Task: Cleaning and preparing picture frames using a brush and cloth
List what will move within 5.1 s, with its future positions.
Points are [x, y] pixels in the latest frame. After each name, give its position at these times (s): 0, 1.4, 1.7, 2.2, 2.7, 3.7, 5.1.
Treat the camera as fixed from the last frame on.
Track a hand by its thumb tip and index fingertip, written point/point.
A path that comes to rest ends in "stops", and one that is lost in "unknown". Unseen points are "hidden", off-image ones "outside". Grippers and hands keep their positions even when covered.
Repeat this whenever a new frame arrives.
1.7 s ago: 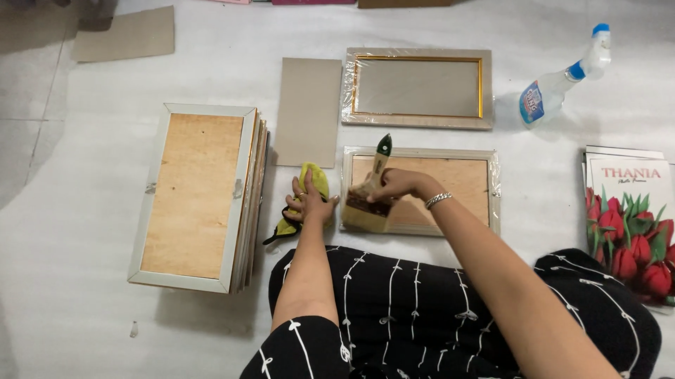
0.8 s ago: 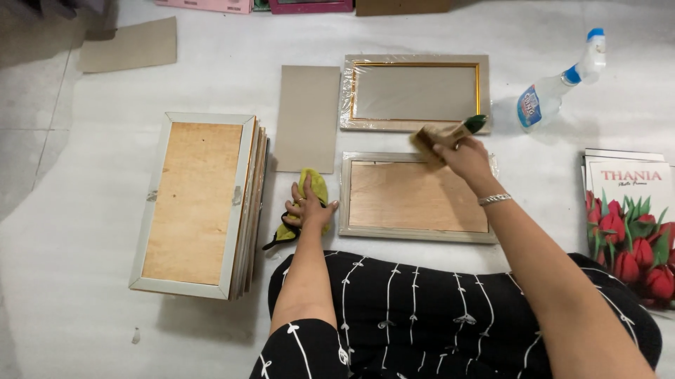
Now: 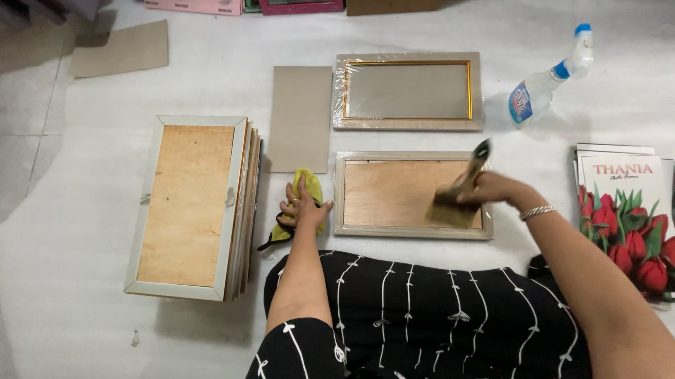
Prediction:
wide wooden-handled paintbrush: [464, 189] [537, 153] [521, 193] stops
left hand: [329, 200]/[303, 175] [331, 203]/[301, 174] [330, 202]/[302, 174] [330, 198]/[303, 174] [342, 202]/[331, 191] [344, 197]/[335, 188] [354, 205]/[346, 190]
right hand: [463, 203]/[466, 195] [536, 164]/[540, 137] [525, 195]/[510, 176] [504, 197]/[510, 188] [482, 194]/[496, 185] [481, 194]/[494, 190] [436, 234]/[439, 221]

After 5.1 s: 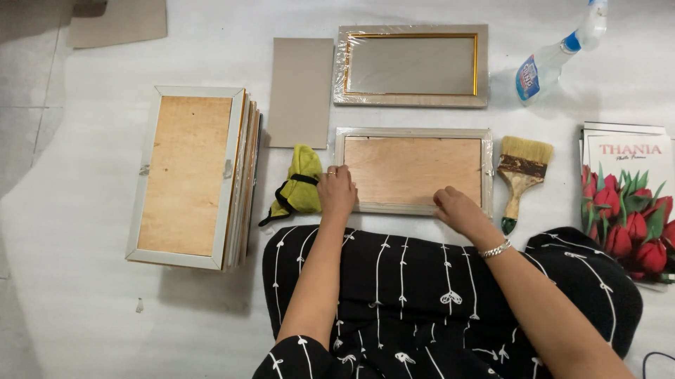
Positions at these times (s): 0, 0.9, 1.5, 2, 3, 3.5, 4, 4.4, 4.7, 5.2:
left hand: [353, 184]/[346, 169] [352, 179]/[344, 167] [354, 179]/[342, 167] [353, 179]/[341, 166] [352, 181]/[340, 164] [353, 180]/[341, 163] [351, 190]/[338, 176] [361, 191]/[351, 180] stops
right hand: [436, 215]/[439, 202] [447, 153]/[453, 138] [442, 142]/[447, 134] [414, 146]/[424, 127] [376, 147]/[375, 135] [408, 174]/[409, 159] [479, 199]/[483, 192] [500, 192]/[496, 184] [496, 191]/[491, 183] [496, 193]/[490, 182]

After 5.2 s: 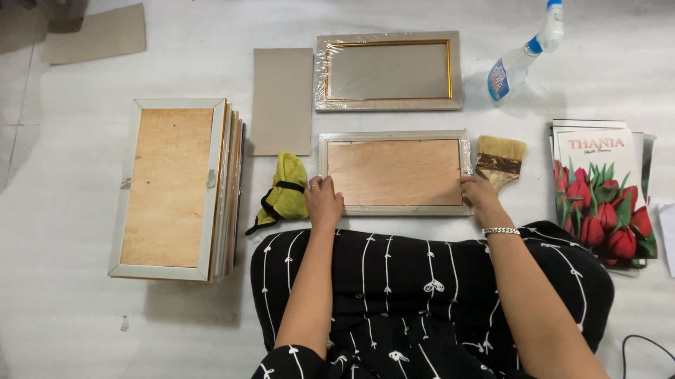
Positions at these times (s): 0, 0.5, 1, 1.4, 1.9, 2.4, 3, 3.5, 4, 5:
plywood backing board: [393, 173] [393, 174] [393, 173] [396, 171] [401, 171] [429, 153] [405, 85] [401, 100] [395, 103] [393, 102]
left hand: [340, 195]/[329, 179] [342, 196]/[329, 180] [344, 198]/[327, 178] [345, 195]/[326, 176] [342, 189]/[327, 178] [337, 182]/[321, 175] [332, 190]/[318, 175] [326, 192]/[319, 174] [323, 194]/[318, 177] [331, 194]/[319, 177]
right hand: [463, 189]/[458, 178] [463, 191]/[458, 180] [459, 182]/[460, 177] [458, 174]/[462, 172] [467, 172]/[470, 170] [507, 162]/[507, 160] [479, 90]/[480, 89] [464, 101]/[466, 101] [454, 109]/[459, 108] [437, 165]/[434, 161]

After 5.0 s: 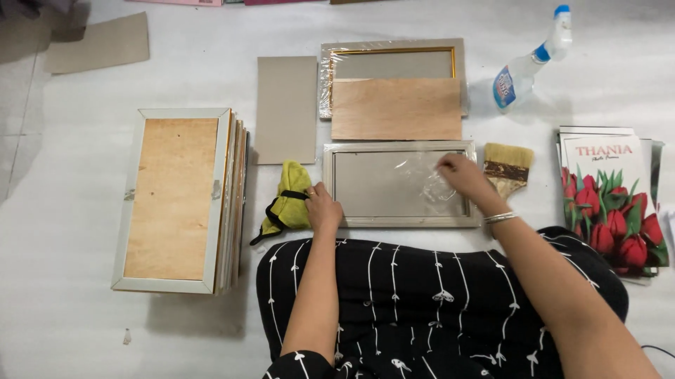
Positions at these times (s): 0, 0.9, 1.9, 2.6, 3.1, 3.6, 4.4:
clear plastic film: [427, 179] [544, 177] stops
grey cardboard sheet: [397, 184] [397, 184] [397, 184] [409, 125] [295, 103] [292, 108] [286, 113]
left hand: [334, 204]/[322, 187] [329, 206]/[320, 186] [329, 205]/[320, 187] [335, 200]/[316, 184] [324, 187]/[290, 183] [296, 182]/[297, 183] [333, 194]/[297, 182]
right hand: [441, 175]/[437, 170] [586, 183]/[629, 177] [455, 188]/[457, 188] [463, 166]/[465, 156] [301, 154]/[302, 154] [288, 151]/[291, 154] [444, 193]/[443, 189]

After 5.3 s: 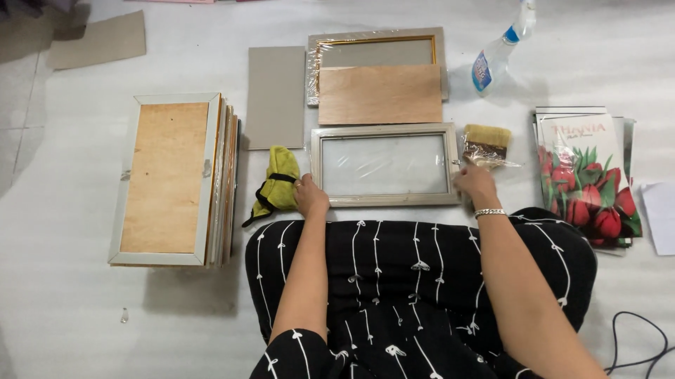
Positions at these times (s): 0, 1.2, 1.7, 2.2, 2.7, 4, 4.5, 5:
wide wooden-handled paintbrush: [483, 159] [541, 159] [539, 144] [451, 152] [470, 180] [333, 180] [349, 143] [342, 134]
clear plastic film: [519, 156] [520, 147] [507, 167] stops
left hand: [319, 191]/[310, 178] [321, 191]/[312, 178] [323, 190]/[311, 177] [308, 177]/[287, 162] [310, 179]/[287, 164] [301, 170]/[287, 162] [307, 172]/[290, 165] [307, 173]/[289, 166]
right hand: [455, 187]/[458, 184] [563, 180]/[583, 181] [562, 115]/[582, 113] [441, 149]/[440, 137] [455, 174]/[475, 176] [321, 183]/[320, 169] [335, 139]/[341, 136] [333, 134]/[332, 122]

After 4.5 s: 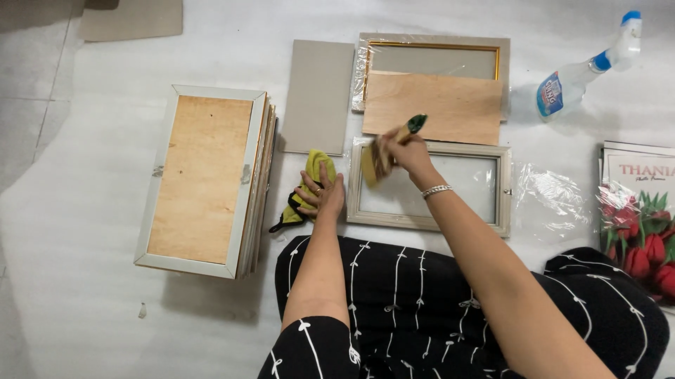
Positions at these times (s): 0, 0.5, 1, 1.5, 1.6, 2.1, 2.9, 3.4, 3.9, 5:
wide wooden-handled paintbrush: [390, 148] [385, 139] [408, 160] [447, 150] [400, 154] [443, 163] [500, 142] [468, 154] [441, 162] [400, 156]
right hand: [377, 143]/[381, 140] [377, 138]/[376, 125] [410, 169]/[401, 155] [443, 160]/[436, 143] [401, 165]/[393, 148] [446, 171]/[439, 158] [497, 149]/[493, 134] [457, 157]/[456, 145] [433, 166]/[429, 153] [390, 157]/[388, 144]

